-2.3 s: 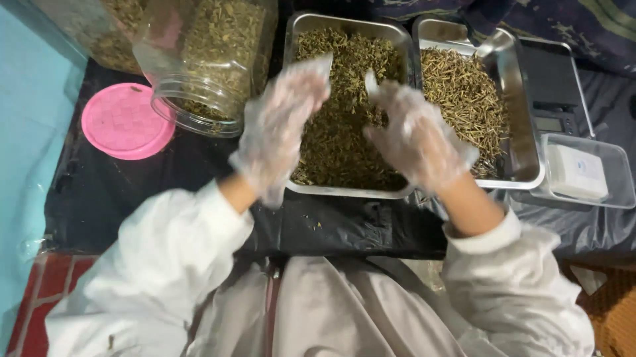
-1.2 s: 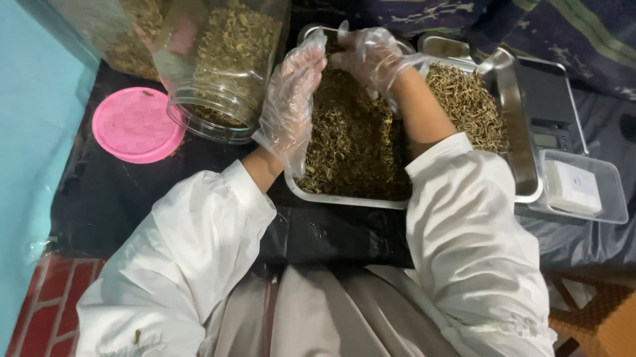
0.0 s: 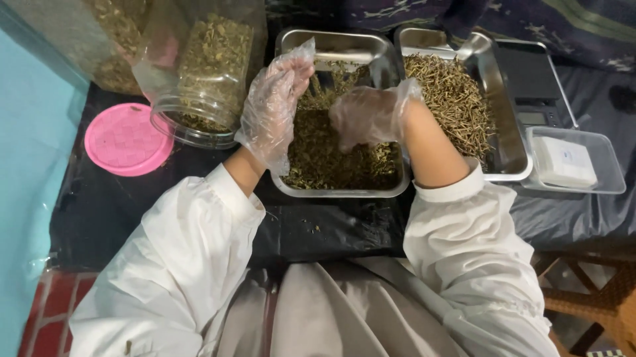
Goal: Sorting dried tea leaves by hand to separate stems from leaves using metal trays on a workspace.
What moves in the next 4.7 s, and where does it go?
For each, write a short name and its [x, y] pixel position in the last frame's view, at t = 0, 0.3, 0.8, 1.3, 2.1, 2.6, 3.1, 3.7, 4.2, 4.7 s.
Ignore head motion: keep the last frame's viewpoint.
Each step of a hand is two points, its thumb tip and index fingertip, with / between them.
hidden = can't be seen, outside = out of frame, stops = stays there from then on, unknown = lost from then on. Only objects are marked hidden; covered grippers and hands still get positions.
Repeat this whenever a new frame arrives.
left hand: [289, 70]/[304, 57] [293, 70]/[308, 61] [284, 66]/[304, 58] [280, 67]/[299, 53] [277, 63]/[299, 50] stops
right hand: [337, 144]/[349, 143] [360, 105]/[341, 115] [358, 116]/[360, 117] [321, 97]/[307, 102] [440, 67]/[370, 86] [376, 79]/[388, 95] [357, 119]/[351, 115] [359, 119]/[346, 114] [361, 95]/[356, 96] [385, 89]/[357, 64]

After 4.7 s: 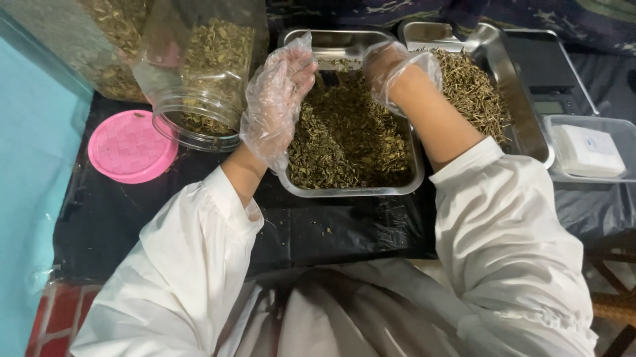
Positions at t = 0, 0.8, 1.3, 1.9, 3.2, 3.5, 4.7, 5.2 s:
handful of dried tea leaves: hidden hidden hidden hidden hidden [355, 68] [310, 105] [293, 91]
left hand: [279, 59]/[300, 48] [282, 62]/[297, 48] [282, 63]/[295, 48] [280, 63]/[294, 50] [280, 62]/[295, 50] [304, 69]/[324, 63] [298, 77]/[315, 70] [274, 65]/[297, 59]
right hand: [392, 85]/[361, 61] [325, 91]/[315, 90] [297, 142]/[299, 112] [327, 147]/[303, 144] [322, 118]/[326, 120] [349, 89]/[341, 83] [349, 81]/[348, 91] [307, 174]/[292, 158]

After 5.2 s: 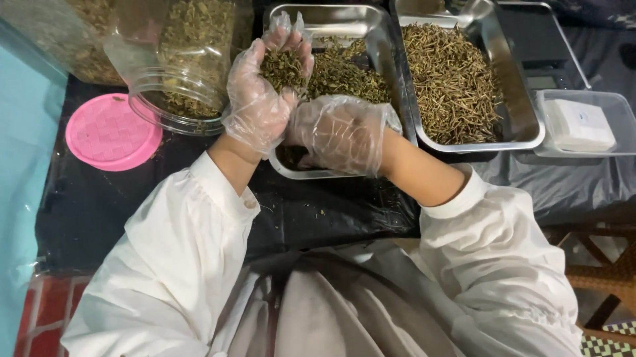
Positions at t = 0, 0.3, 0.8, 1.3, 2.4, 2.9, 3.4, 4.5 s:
handful of dried tea leaves: [281, 69] [283, 70] [284, 71] [318, 99] [290, 69] [291, 69] [291, 69] [330, 99]
left hand: [260, 41]/[284, 33] [260, 40]/[285, 34] [260, 41]/[287, 36] [306, 64]/[332, 61] [265, 41]/[292, 38] [267, 42]/[291, 37] [265, 41]/[291, 37] [311, 71]/[336, 67]
right hand: [298, 156]/[283, 140] [307, 117]/[311, 129] [355, 82]/[347, 80] [334, 73]/[330, 80] [373, 49]/[350, 82] [357, 140]/[349, 117] [346, 88]/[340, 84] [355, 54]/[342, 47]

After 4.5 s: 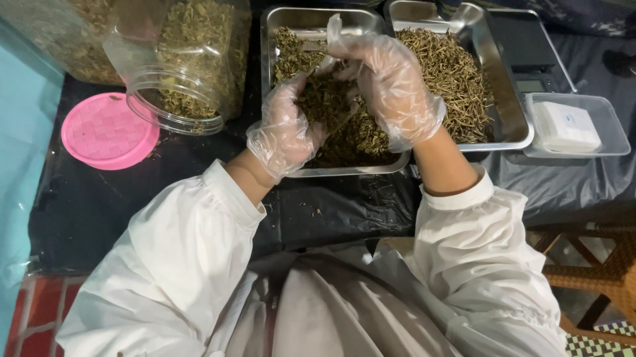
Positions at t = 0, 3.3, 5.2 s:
left hand: [308, 72]/[332, 68] [196, 55]/[200, 38] [125, 156]/[192, 79]
right hand: [351, 55]/[337, 48] [335, 91]/[333, 88] [344, 88]/[337, 93]

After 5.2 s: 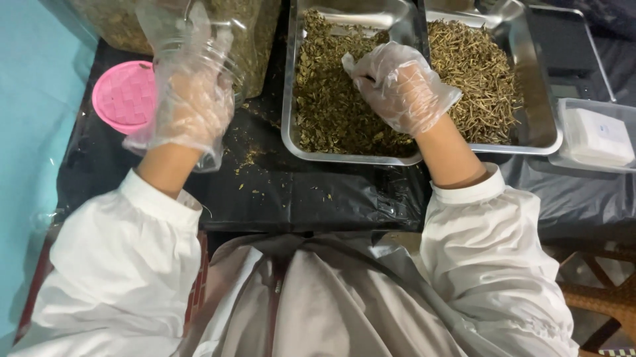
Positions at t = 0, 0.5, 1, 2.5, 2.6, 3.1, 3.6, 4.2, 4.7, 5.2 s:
left hand: [147, 124]/[216, 54] [288, 131]/[299, 91] [289, 51]/[288, 35] [297, 39]/[328, 41] [293, 36]/[328, 39] [288, 33]/[325, 35] [289, 33]/[324, 37] [286, 31]/[320, 35] [283, 30]/[318, 34] [300, 38]/[338, 44]
right hand: [367, 76]/[360, 80] [398, 53]/[415, 66] [395, 91]/[410, 82] [369, 86]/[350, 77] [365, 63]/[356, 65] [419, 122]/[402, 93] [442, 80]/[399, 50] [411, 105]/[391, 97] [367, 95]/[356, 83] [374, 53]/[384, 34]

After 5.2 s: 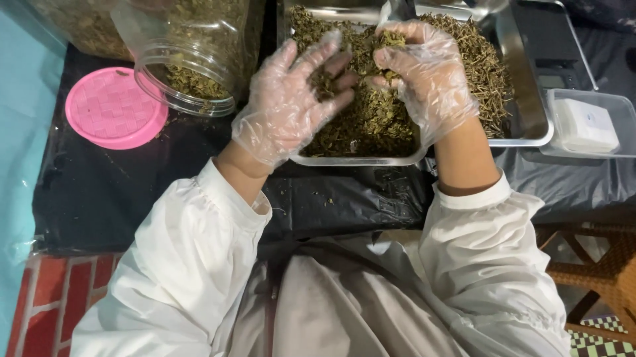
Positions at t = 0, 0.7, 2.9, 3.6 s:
handful of dried tea leaves: [322, 84] [332, 94] [306, 74] [309, 81]
left hand: [294, 40]/[333, 46] [342, 91]/[346, 68] [278, 44]/[313, 36] [297, 53]/[326, 55]
right hand: [373, 54]/[381, 34] [378, 66]/[360, 55] [380, 232]/[363, 212] [330, 84]/[329, 84]

